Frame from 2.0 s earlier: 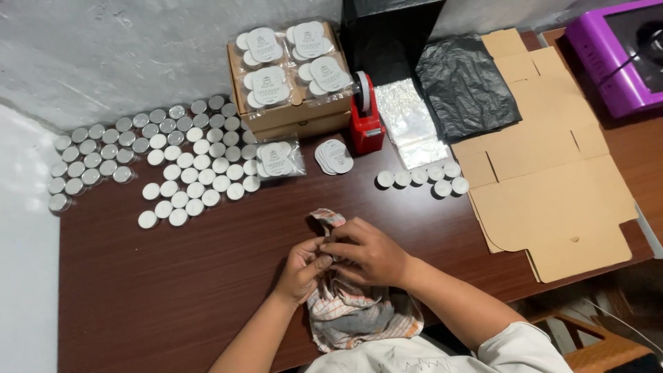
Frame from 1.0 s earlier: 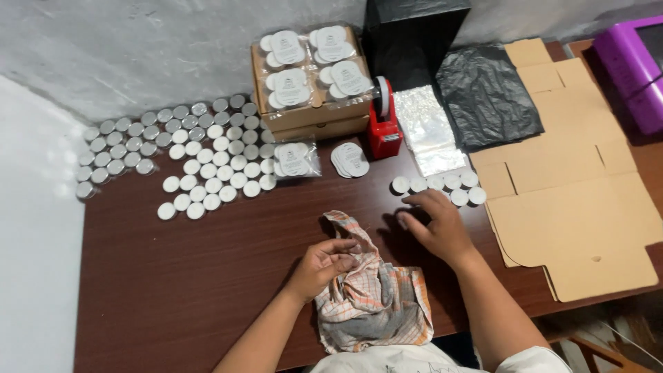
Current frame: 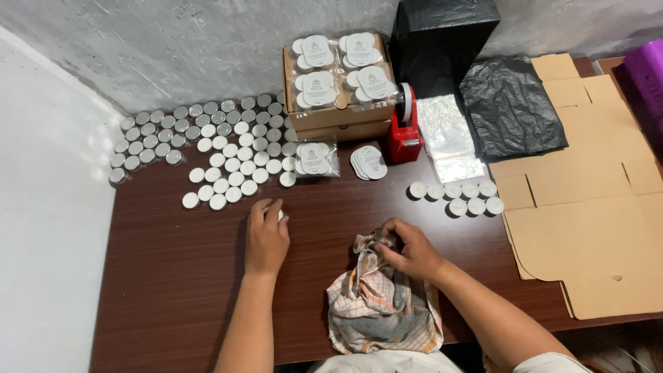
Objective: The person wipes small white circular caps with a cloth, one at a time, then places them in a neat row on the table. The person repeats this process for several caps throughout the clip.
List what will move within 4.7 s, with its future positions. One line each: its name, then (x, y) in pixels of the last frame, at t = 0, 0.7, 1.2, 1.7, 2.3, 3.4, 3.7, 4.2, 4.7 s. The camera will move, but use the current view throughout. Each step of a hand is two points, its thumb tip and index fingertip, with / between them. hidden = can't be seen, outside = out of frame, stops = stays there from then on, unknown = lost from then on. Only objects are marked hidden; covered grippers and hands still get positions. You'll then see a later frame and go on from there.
white round cap with metal base: (279, 216) (342, 238) (345, 239) (348, 248) (344, 245) (345, 242) (345, 243) (346, 244) (350, 247)
left hand: (285, 217)/(280, 202) (333, 229)/(345, 225) (349, 246)/(348, 228) (354, 255)/(350, 237) (349, 252)/(345, 238) (346, 249)/(344, 231) (348, 251)/(344, 231) (347, 251)/(341, 233) (348, 254)/(349, 237)
right hand: (377, 248)/(383, 242) (367, 232)/(363, 225) (361, 243)/(359, 219) (358, 238)/(355, 234) (354, 253)/(349, 244) (359, 239)/(357, 235) stops

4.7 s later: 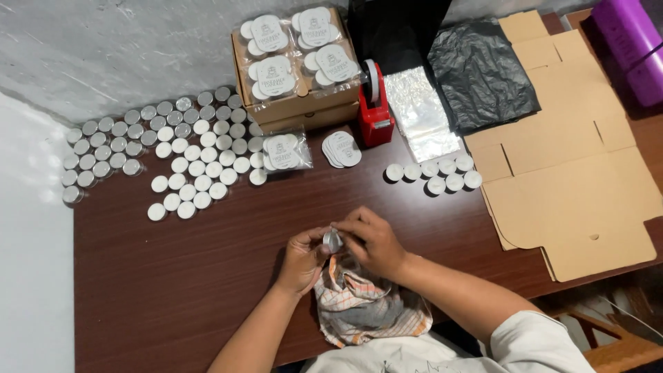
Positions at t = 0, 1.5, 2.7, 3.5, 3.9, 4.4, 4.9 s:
white round cap with metal base: (331, 240) hidden (322, 232) (324, 234) (316, 230) stops
left hand: (331, 247)/(331, 228) (339, 242)/(339, 238) (329, 242)/(318, 226) (325, 241)/(317, 225) (320, 237)/(313, 223) (314, 237)/(315, 220) (326, 243)/(326, 228)
right hand: (342, 233)/(336, 227) (338, 245)/(327, 244) (336, 245)/(330, 245) (336, 236)/(325, 221) (325, 271)/(316, 237) (328, 287)/(319, 240) (325, 293)/(320, 227)

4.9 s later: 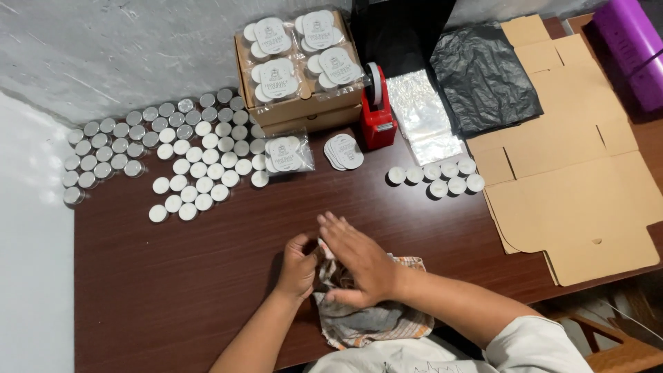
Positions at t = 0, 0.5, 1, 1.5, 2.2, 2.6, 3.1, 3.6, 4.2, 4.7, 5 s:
white round cap with metal base: (319, 234) (322, 235) (325, 237) (317, 232) (329, 238) (332, 243) (329, 247) (329, 242) stops
left hand: (328, 246)/(328, 231) (344, 252)/(340, 246) (326, 238)/(328, 230) (311, 236)/(315, 217) (330, 247)/(328, 226) (340, 255)/(335, 235) (341, 253)/(339, 235) (335, 251)/(328, 229) (332, 248)/(322, 229) stops
right hand: (326, 297)/(323, 231) (330, 290)/(329, 210) (333, 275)/(327, 221) (355, 236)/(340, 224) (339, 253)/(333, 238) (342, 247)/(335, 245) (339, 259)/(331, 260) (340, 253)/(331, 253) (345, 241)/(338, 238) (344, 238)/(338, 238) (347, 239)/(338, 233)

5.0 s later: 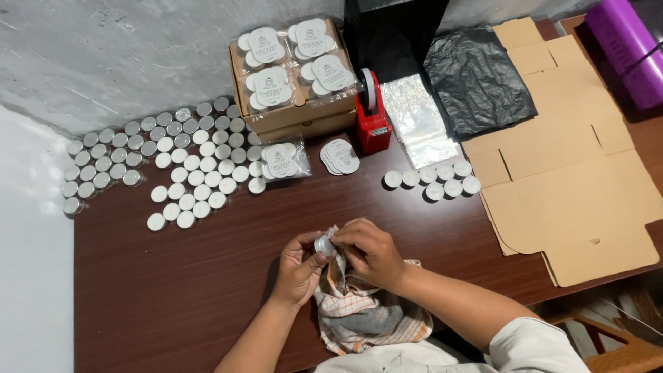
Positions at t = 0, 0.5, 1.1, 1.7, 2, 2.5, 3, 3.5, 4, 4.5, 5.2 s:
left hand: (324, 256)/(319, 237) (336, 256)/(332, 235) (336, 254)/(335, 234) (339, 261)/(334, 231) (338, 262)/(333, 229) (320, 244)/(317, 225) (330, 252)/(327, 232) (332, 252)/(328, 228) (333, 255)/(332, 232) (335, 249)/(336, 230) (314, 240)/(326, 229)
right hand: (342, 244)/(333, 238) (343, 242)/(333, 242) (336, 253)/(328, 255) (341, 263)/(330, 263) (345, 250)/(330, 251) (330, 254)/(323, 259) (336, 253)/(331, 257) (338, 255)/(329, 255) (338, 252)/(331, 252) (335, 253)/(329, 255) (336, 262)/(318, 249)

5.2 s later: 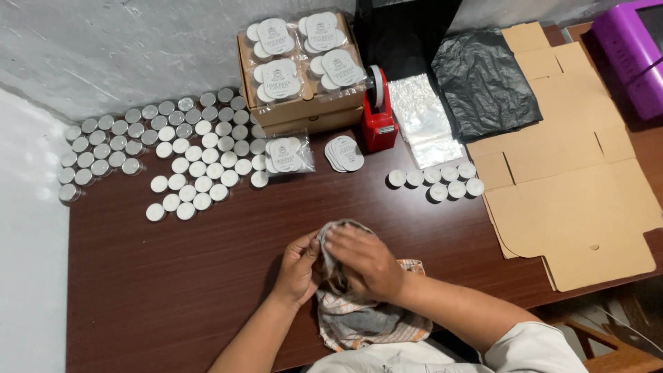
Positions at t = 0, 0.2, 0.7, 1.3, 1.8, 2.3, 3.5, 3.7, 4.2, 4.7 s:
left hand: (318, 237)/(330, 226) (318, 241)/(329, 230) (325, 244)/(334, 234) (322, 241)/(325, 222) (331, 243)/(335, 232) (343, 250)/(347, 236) (302, 248)/(320, 230) (306, 249)/(321, 229) (317, 247)/(329, 228) (323, 247)/(329, 228)
right hand: (340, 260)/(323, 246) (333, 257)/(325, 229) (331, 275)/(329, 224) (329, 301)/(326, 238) (330, 292)/(332, 224) (333, 279)/(337, 214) (347, 250)/(336, 235) (356, 246)/(366, 255) (374, 242)/(360, 236) (351, 254)/(339, 246)

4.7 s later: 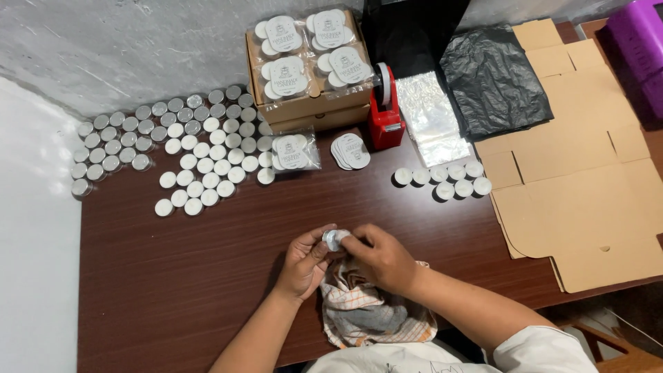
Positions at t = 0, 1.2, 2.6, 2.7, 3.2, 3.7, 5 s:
white round cap with metal base: (331, 240) (328, 232) (327, 235) (329, 237) (334, 247) (333, 246) (325, 228)
left hand: (327, 243)/(333, 224) (328, 239)/(326, 219) (329, 243)/(328, 222) (334, 244)/(332, 224) (341, 255)/(339, 227) (341, 254)/(335, 223) (326, 238)/(324, 218)
right hand: (355, 251)/(343, 243) (346, 265)/(333, 245) (349, 264)/(336, 246) (347, 256)/(334, 238) (354, 256)/(340, 237) (352, 260)/(336, 238) (345, 274)/(330, 251)

